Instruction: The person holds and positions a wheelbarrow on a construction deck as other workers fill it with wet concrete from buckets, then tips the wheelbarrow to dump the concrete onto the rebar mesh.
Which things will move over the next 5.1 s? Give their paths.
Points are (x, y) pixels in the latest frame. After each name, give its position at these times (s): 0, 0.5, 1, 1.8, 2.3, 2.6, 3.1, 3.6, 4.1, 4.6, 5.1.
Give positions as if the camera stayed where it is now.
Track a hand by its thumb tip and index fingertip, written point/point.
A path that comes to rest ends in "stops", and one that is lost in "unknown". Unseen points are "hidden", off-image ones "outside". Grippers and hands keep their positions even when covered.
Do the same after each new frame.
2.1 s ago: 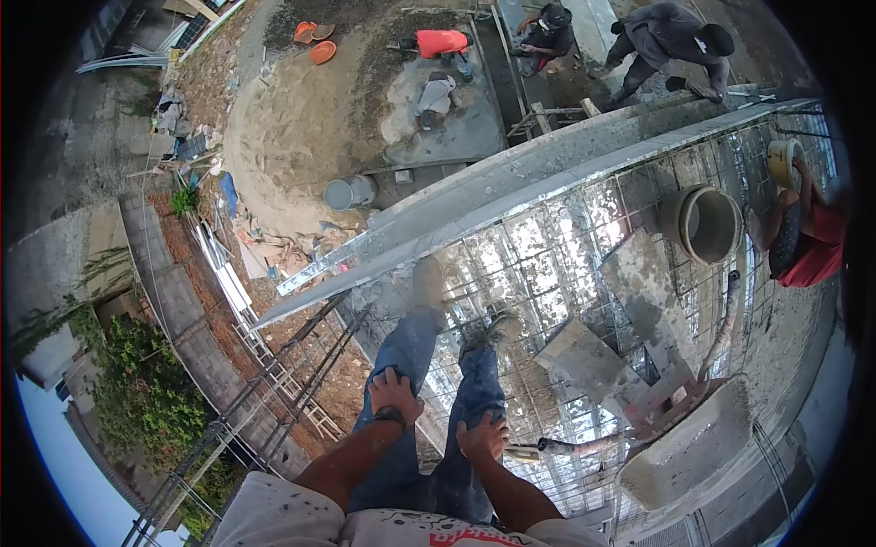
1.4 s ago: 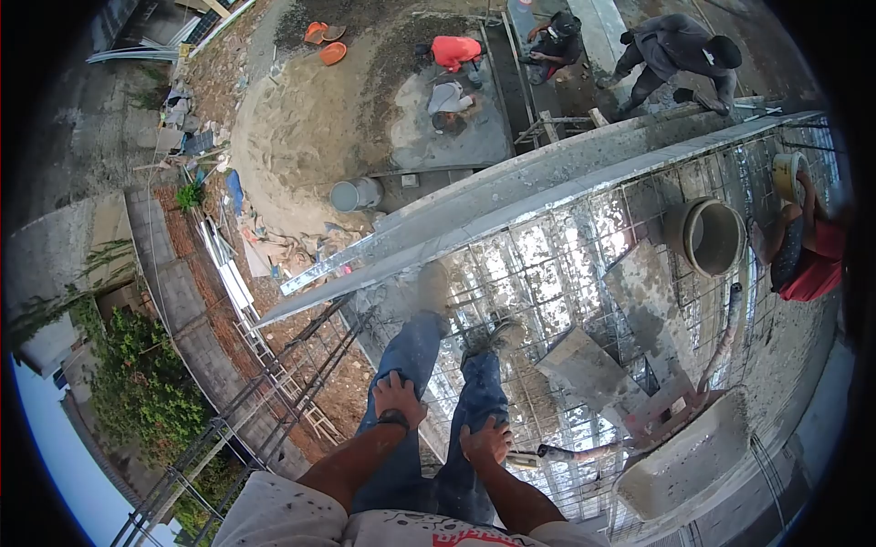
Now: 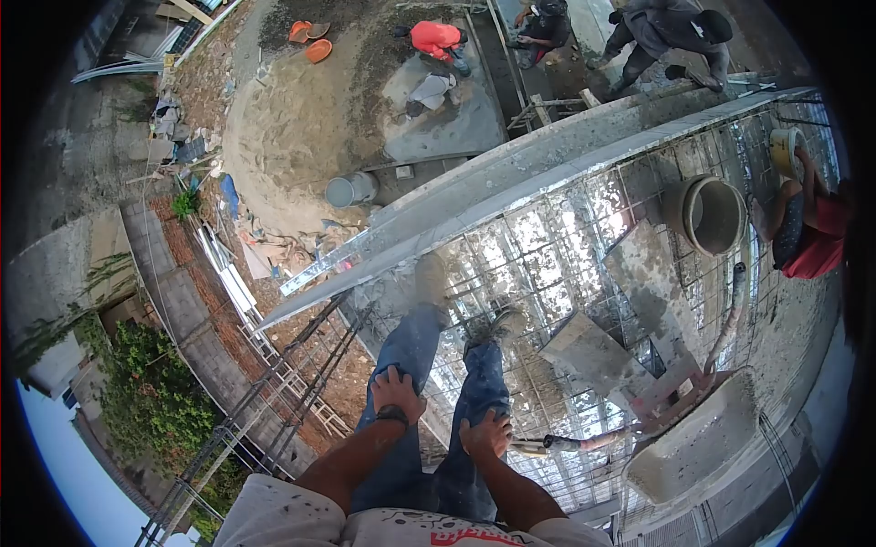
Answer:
stack of cement-stained buckets: (708, 213) (708, 213) (708, 213) (708, 213) (708, 213) (708, 213) (708, 213) (707, 217) (665, 232) (580, 225) (473, 221)
left hand: (422, 399)/(405, 378) (422, 399)/(404, 379) (425, 399)/(407, 379) (439, 391)/(423, 368) (440, 382)/(425, 359) (422, 359)/(408, 334) (450, 356)/(426, 339) (482, 368)/(457, 354) (492, 371)/(463, 362) (449, 375)/(425, 370) (396, 373)/(382, 370)
right hand: (466, 423)/(496, 412) (467, 422)/(496, 412) (471, 423)/(500, 411) (487, 419)/(512, 413) (487, 411)/(511, 405) (528, 370)/(542, 371) (666, 253)/(649, 257) (691, 225)/(682, 219) (660, 264)/(652, 259) (599, 266)/(585, 268) (484, 260)/(474, 263)

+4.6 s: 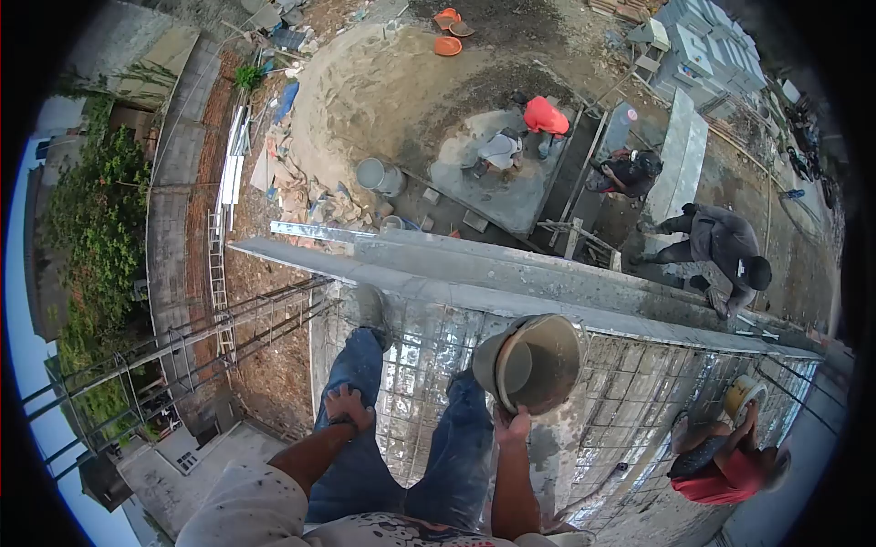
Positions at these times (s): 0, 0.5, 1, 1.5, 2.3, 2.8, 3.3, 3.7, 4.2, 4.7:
stack of cement-stained buckets: (530, 365) (456, 312) (433, 332) (432, 336) (417, 321) (410, 313) (417, 324) (427, 329) (421, 323) (415, 315)
left hand: (371, 409)/(354, 394) (334, 383)/(323, 372) (324, 375)/(316, 365) (327, 375)/(318, 366) (323, 368)/(316, 359) (324, 368)/(318, 360) (330, 373)/(322, 362) stops
right hand: (522, 403)/(512, 399) (449, 352)/(440, 347) (424, 366)/(414, 365) (422, 370)/(413, 370) (402, 353)/(398, 357) (394, 348)/(394, 354) (400, 359)/(396, 363) (409, 363)/(405, 367) (405, 358)/(401, 361) (401, 352)/(396, 356)

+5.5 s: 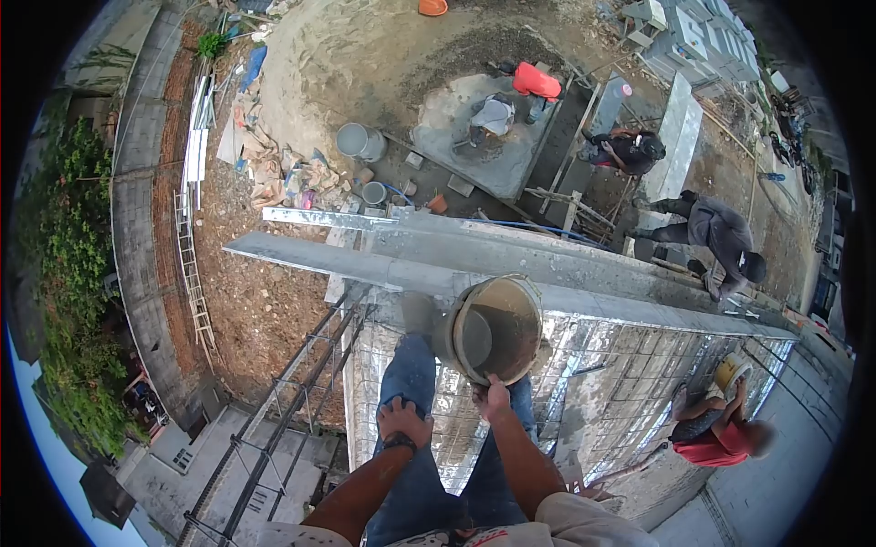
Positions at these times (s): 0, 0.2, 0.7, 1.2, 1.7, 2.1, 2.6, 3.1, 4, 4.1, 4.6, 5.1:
stack of cement-stained buckets: (491, 330) (492, 328) (495, 330) (483, 301) (466, 291) (446, 233) (422, 145) (456, 220) (392, 106) stops
right hand: (489, 373)/(482, 376) (489, 372)/(481, 375) (493, 372)/(484, 375) (484, 347)/(476, 350) (470, 333)/(462, 335) (452, 280)/(443, 280) (441, 210)/(422, 206) (463, 264)/(449, 262) (434, 281)/(437, 288) (444, 292)/(446, 298) (470, 304)/(471, 307) (511, 419)/(522, 415)

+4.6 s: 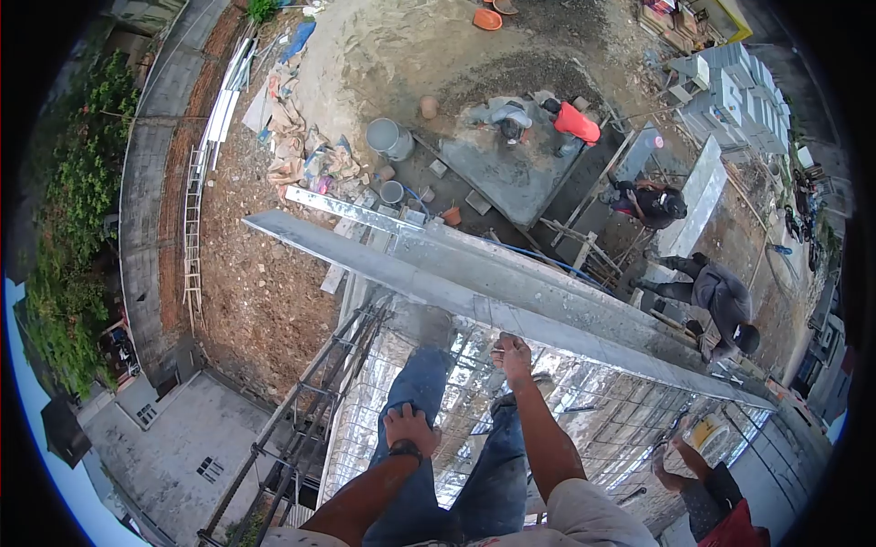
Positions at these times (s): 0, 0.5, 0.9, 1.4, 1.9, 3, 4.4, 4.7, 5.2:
left hand: (438, 429)/(418, 416) (443, 435)/(423, 421) (456, 443)/(435, 427) (473, 448)/(454, 434) (476, 451)/(456, 439) (467, 448)/(448, 434) stops
right hand: (503, 334)/(500, 337) (512, 447)/(521, 444) (510, 462)/(521, 456) (531, 465)/(543, 462) (536, 465)/(546, 462) (530, 463)/(539, 462) stops

